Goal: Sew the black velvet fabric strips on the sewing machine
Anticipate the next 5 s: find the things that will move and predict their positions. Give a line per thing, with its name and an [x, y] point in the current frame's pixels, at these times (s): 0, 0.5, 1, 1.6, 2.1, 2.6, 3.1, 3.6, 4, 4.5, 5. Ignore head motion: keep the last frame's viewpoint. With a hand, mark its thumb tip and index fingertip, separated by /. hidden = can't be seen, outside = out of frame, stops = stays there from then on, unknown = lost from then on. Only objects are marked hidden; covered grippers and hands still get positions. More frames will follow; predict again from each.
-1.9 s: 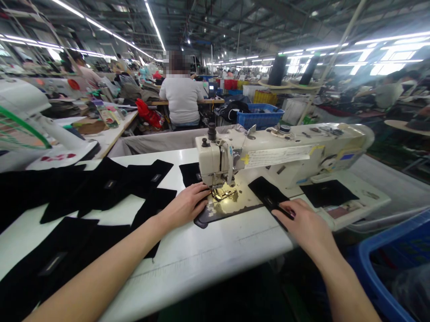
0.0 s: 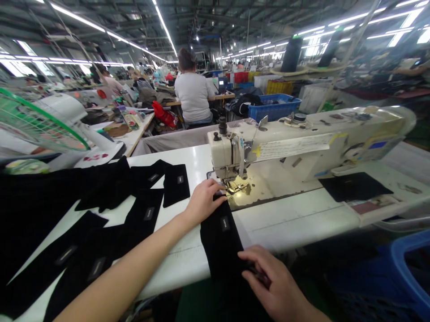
black velvet strip with label: [221, 234] [223, 228] [223, 226] [222, 224] [222, 224] [220, 212] [219, 203] [217, 193] [214, 187] [209, 178] [207, 171]
pink thread snips: [255, 270] [253, 262] [251, 261] [247, 261] [248, 265] [250, 265] [245, 245] [241, 228] [236, 218] [233, 208] [238, 215]
left hand: [224, 197]/[225, 193] [226, 194]/[227, 196] [226, 193]/[226, 193] [225, 192]/[226, 192] [222, 202]/[229, 199] [236, 257]/[241, 252] [233, 246]/[240, 240] [229, 230]/[237, 225] [226, 219]/[234, 214] [225, 207]/[230, 203] [223, 196]/[227, 192]
right hand: [250, 270]/[240, 260] [256, 254]/[242, 249] [256, 253]/[240, 248] [256, 254]/[239, 249] [259, 256]/[239, 245] [256, 255]/[239, 247] [251, 243]/[238, 239] [243, 225]/[234, 221] [240, 214]/[232, 211] [236, 204]/[230, 201] [242, 213]/[234, 208]

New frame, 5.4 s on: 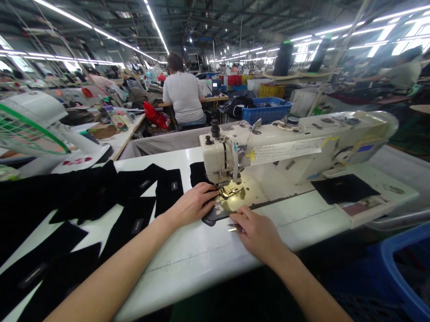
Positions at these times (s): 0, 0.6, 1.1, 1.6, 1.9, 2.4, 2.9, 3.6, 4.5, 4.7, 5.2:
black velvet strip with label: [198, 174] [197, 173] [194, 171] [195, 184] [190, 206] [192, 221] [178, 222] [140, 233] [79, 317] outside [19, 285]
pink thread snips: [235, 228] [235, 228] [260, 213] [261, 232] [239, 233] [239, 211] [251, 216] stops
black velvet strip with label: hidden hidden hidden hidden hidden hidden hidden hidden [74, 218] [74, 218] [81, 206]
left hand: [216, 201]/[221, 195] [216, 199]/[222, 195] [214, 189]/[216, 188] [204, 206]/[208, 193] [195, 242]/[203, 224] [176, 243]/[162, 237] [139, 237]/[141, 226] [99, 260]/[95, 247] outside outside outside
right hand: [240, 226]/[231, 221] [241, 226]/[232, 222] [259, 210]/[256, 216] [252, 232]/[249, 233] [226, 236]/[226, 239] [220, 212]/[220, 210] [193, 199]/[191, 199] [148, 202]/[144, 197] [64, 294]/[65, 281] [51, 274]/[52, 268] [79, 214]/[87, 210]

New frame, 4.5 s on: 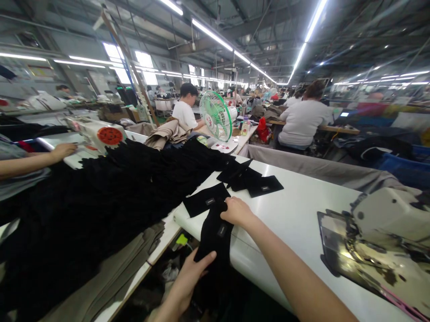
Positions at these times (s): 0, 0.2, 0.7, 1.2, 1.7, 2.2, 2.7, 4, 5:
black velvet strip with label: [216, 233] [211, 225] [211, 196] [207, 199] stops
black velvet strip with label: [264, 187] [264, 187] [264, 187] [290, 194] [293, 202] [293, 203] [272, 203] [258, 188] [218, 190]
black velvet strip with label: [243, 181] [243, 181] [247, 176] [267, 198] [272, 190] [272, 190] hidden hidden hidden
black velvet strip with label: [235, 172] [235, 172] [235, 172] [247, 175] [255, 178] [255, 178] [255, 178] [255, 178] hidden
left hand: [213, 253]/[210, 249] [205, 236]/[200, 233] [206, 192]/[204, 181] [243, 172]/[242, 171] [293, 206]/[293, 203] [283, 202]/[280, 200] [260, 206]/[257, 201] [249, 193]/[247, 189] [199, 187]/[204, 180]
right hand: [226, 217]/[225, 210] [227, 203]/[227, 200] [238, 179]/[238, 178] [266, 197]/[261, 193] [294, 192]/[297, 190] [304, 186]/[305, 188] [274, 183]/[276, 182] [255, 170]/[256, 168] [234, 178]/[233, 174]

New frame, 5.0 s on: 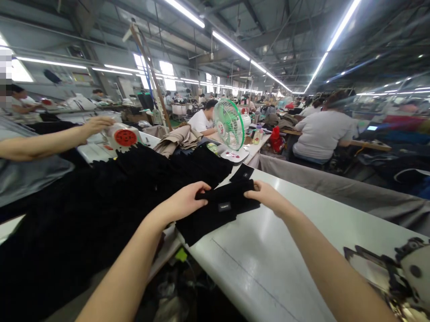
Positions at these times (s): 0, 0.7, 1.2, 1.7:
black velvet strip with label: [198, 227] [198, 227] [209, 235] [227, 223]
black velvet strip with label: [225, 204] [209, 220] [220, 215] [225, 217]
left hand: [205, 200]/[211, 192] [204, 223]/[198, 216] [220, 222]/[215, 218] [224, 202]/[221, 201]
right hand: [244, 193]/[243, 188] [223, 215]/[225, 206] [229, 216]/[232, 202] [223, 221]/[225, 214]

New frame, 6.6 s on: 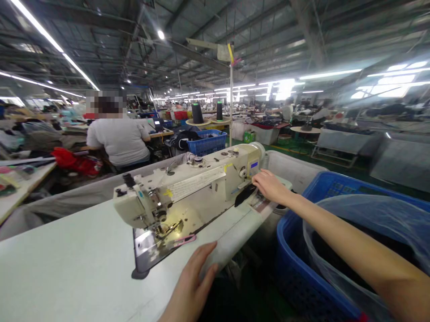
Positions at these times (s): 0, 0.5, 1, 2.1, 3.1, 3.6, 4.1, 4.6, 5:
black velvet strip with label: [246, 193] [224, 249] [190, 269] [169, 296] [163, 296] [164, 293] stops
pink thread snips: [185, 241] hidden hidden [181, 250] [182, 272] [184, 271] [183, 274] stops
left hand: [214, 264]/[218, 244] [188, 232]/[188, 231] [165, 258]/[170, 261] [152, 277]/[153, 281] [150, 284]/[148, 288] [152, 283]/[149, 289] [153, 281]/[152, 285] [162, 282]/[151, 287] [161, 278]/[166, 271]
right hand: [255, 184]/[253, 187] [225, 223]/[221, 218] [200, 238]/[198, 231] [179, 249]/[178, 253] [180, 272]/[176, 255] stops

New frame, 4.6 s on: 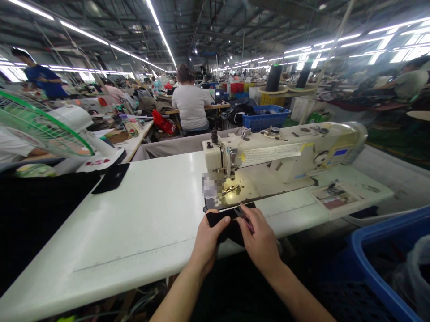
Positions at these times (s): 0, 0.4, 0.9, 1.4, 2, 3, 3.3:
left hand: [230, 217]/[219, 217] [230, 215]/[230, 212] [231, 214]/[231, 212] [231, 214]/[231, 212] [231, 216]/[231, 214] [234, 217]/[234, 217] [236, 218]/[235, 217]

